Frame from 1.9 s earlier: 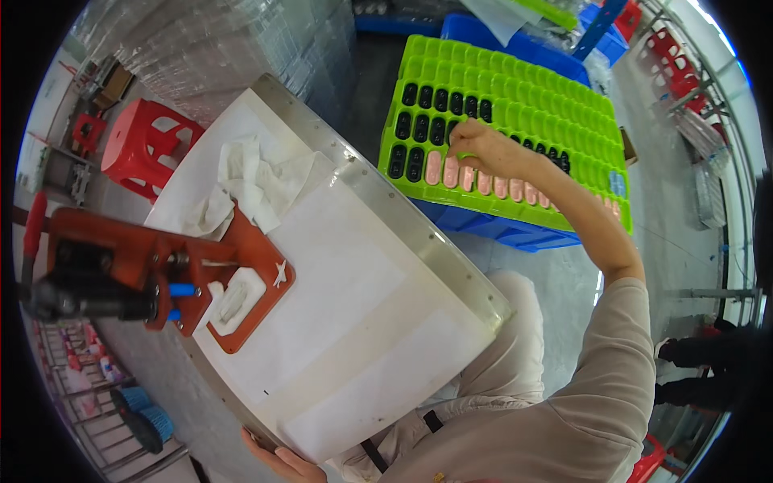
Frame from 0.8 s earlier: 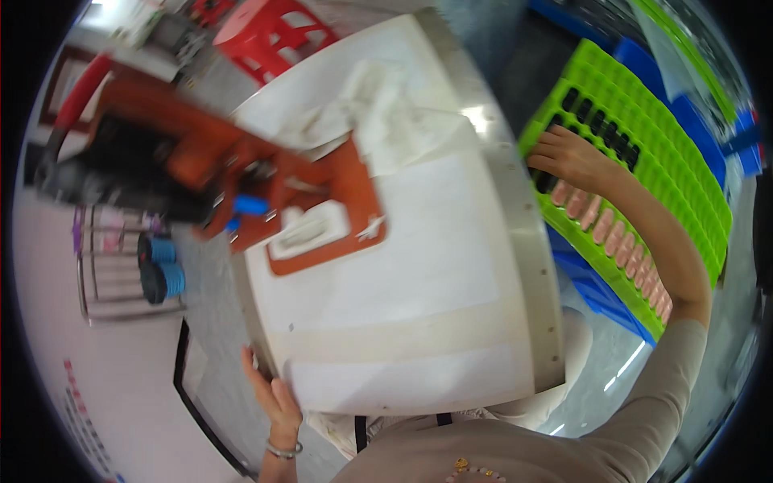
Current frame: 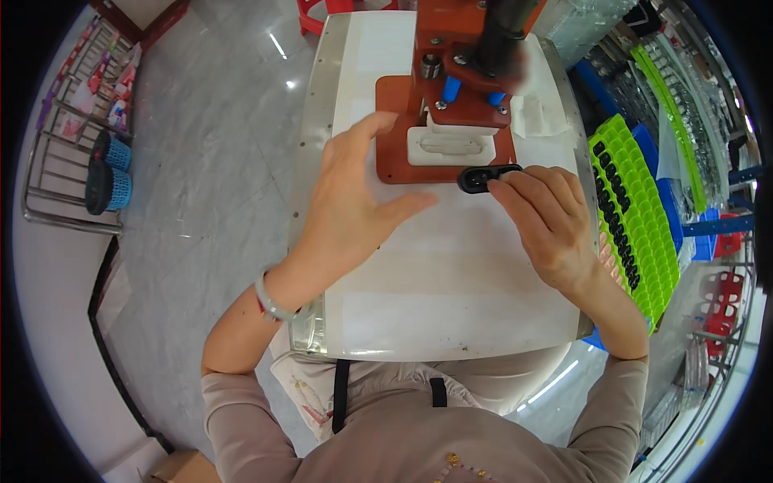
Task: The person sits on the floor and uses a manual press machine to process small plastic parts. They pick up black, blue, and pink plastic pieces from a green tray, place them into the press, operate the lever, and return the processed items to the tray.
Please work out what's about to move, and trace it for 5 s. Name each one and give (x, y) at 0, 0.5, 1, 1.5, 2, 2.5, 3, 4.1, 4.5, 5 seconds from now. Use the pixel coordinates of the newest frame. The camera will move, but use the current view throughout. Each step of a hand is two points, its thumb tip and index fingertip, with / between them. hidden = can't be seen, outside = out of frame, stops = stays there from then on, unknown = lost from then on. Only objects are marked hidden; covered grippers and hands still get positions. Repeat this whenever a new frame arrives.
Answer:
black oval plastic case: (489, 179) (473, 183) (475, 197) (466, 204) (454, 200) (462, 226) (511, 209) (533, 199) (501, 194) (499, 180)
left hand: (422, 201)/(391, 122) (462, 221)/(451, 147) (463, 224)/(468, 181) (448, 217)/(451, 190) (438, 211)/(433, 183) (450, 238)/(444, 212) (486, 226)/(480, 182) (472, 155)/(485, 129) (456, 158)/(480, 129) (414, 157)/(417, 126)
right hand: (513, 216)/(506, 183) (489, 226)/(483, 195) (486, 230)/(511, 156) (483, 231)/(490, 189) (470, 225)/(482, 196) (474, 246)/(490, 218) (512, 229)/(523, 202) (522, 222)/(539, 191) (503, 214)/(517, 195) (508, 199)/(516, 180)

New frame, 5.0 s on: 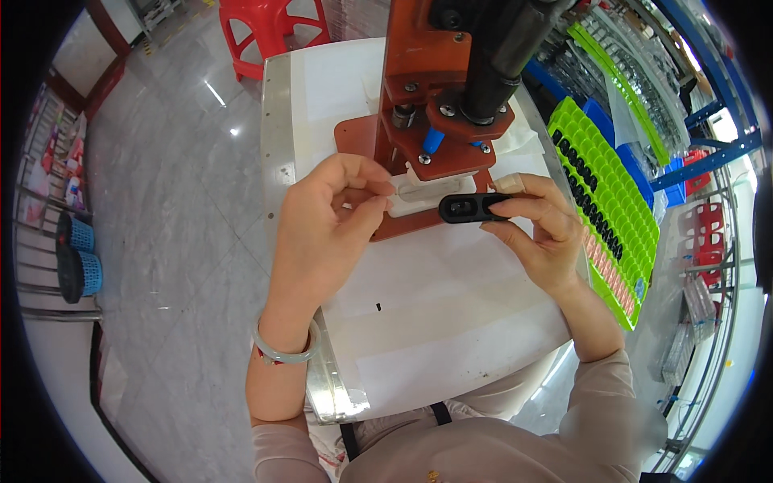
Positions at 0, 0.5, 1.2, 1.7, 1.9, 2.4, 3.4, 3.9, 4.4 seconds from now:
black oval plastic case: (476, 208) (428, 191) (420, 188) (420, 189) (429, 188) stops
red-handled press lever: outside outside outside outside outside outside hidden hidden (708, 94)
left hand: (387, 208)/(382, 173) (428, 214)/(393, 160) (412, 203)/(372, 145) (403, 198)/(369, 148) (387, 198)/(361, 152) (353, 142)/(331, 116) (330, 134)/(318, 110) (286, 104)/(297, 83) unknown
right hand: (488, 225)/(495, 207) (463, 204)/(455, 184) (456, 202)/(448, 182) (452, 209)/(447, 187) (470, 203)/(468, 179) unknown

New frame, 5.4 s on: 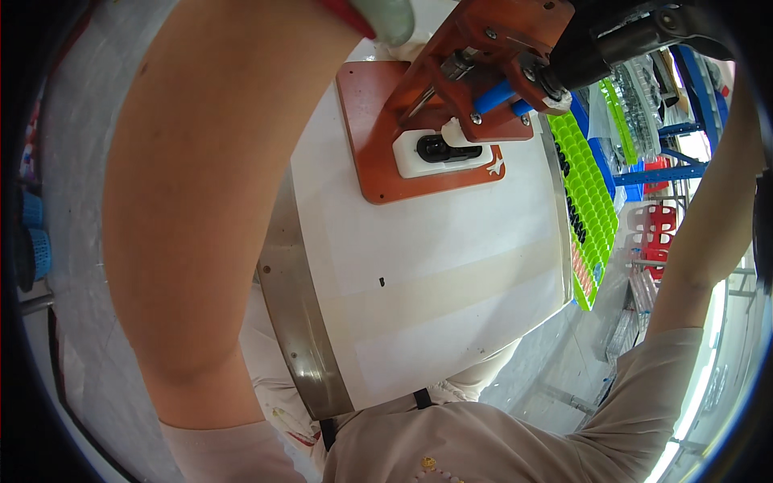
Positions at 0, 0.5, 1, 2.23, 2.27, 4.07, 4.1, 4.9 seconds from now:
black oval plastic case: (448, 150) (448, 150) (458, 150) (461, 263) (460, 262) (453, 268) (453, 268) (562, 159)

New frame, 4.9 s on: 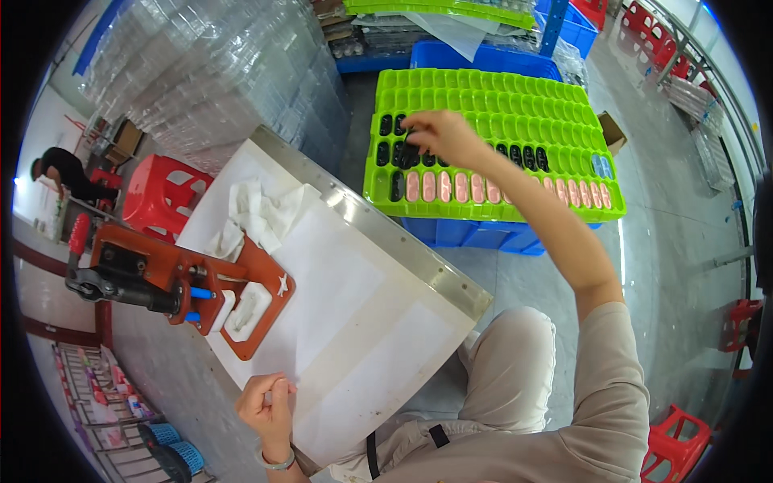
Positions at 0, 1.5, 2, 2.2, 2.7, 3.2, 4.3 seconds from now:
black oval plastic case: (397, 186) (361, 165) (272, 309) (265, 283) (262, 291) (259, 299) hidden
left hand: (276, 378)/(281, 378) (279, 374)/(276, 373) (272, 347)/(224, 333) (286, 333)/(232, 317) (288, 315)/(257, 306) (259, 332)/(201, 310) (286, 314)/(272, 287)
right hand: (410, 139)/(404, 129) (378, 174)/(370, 170) (297, 320)/(266, 321) (293, 293)/(267, 292) (267, 276)/(259, 261) (274, 289)/(248, 295) (343, 275)/(339, 268)

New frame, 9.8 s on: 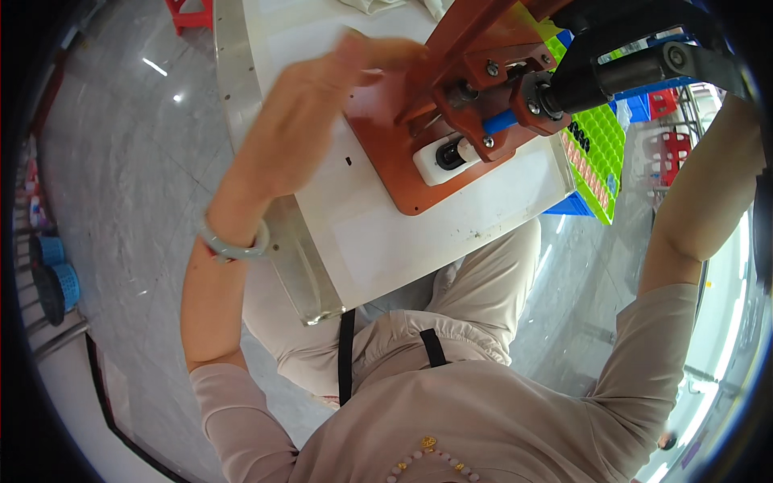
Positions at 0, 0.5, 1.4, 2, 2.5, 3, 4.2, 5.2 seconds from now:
black oval plastic case: (451, 155) (451, 155) (451, 155) (451, 155) (451, 155) (386, 168) (509, 310) (505, 65)
left hand: (369, 49)/(407, 58) (211, 47)/(303, 8) unknown

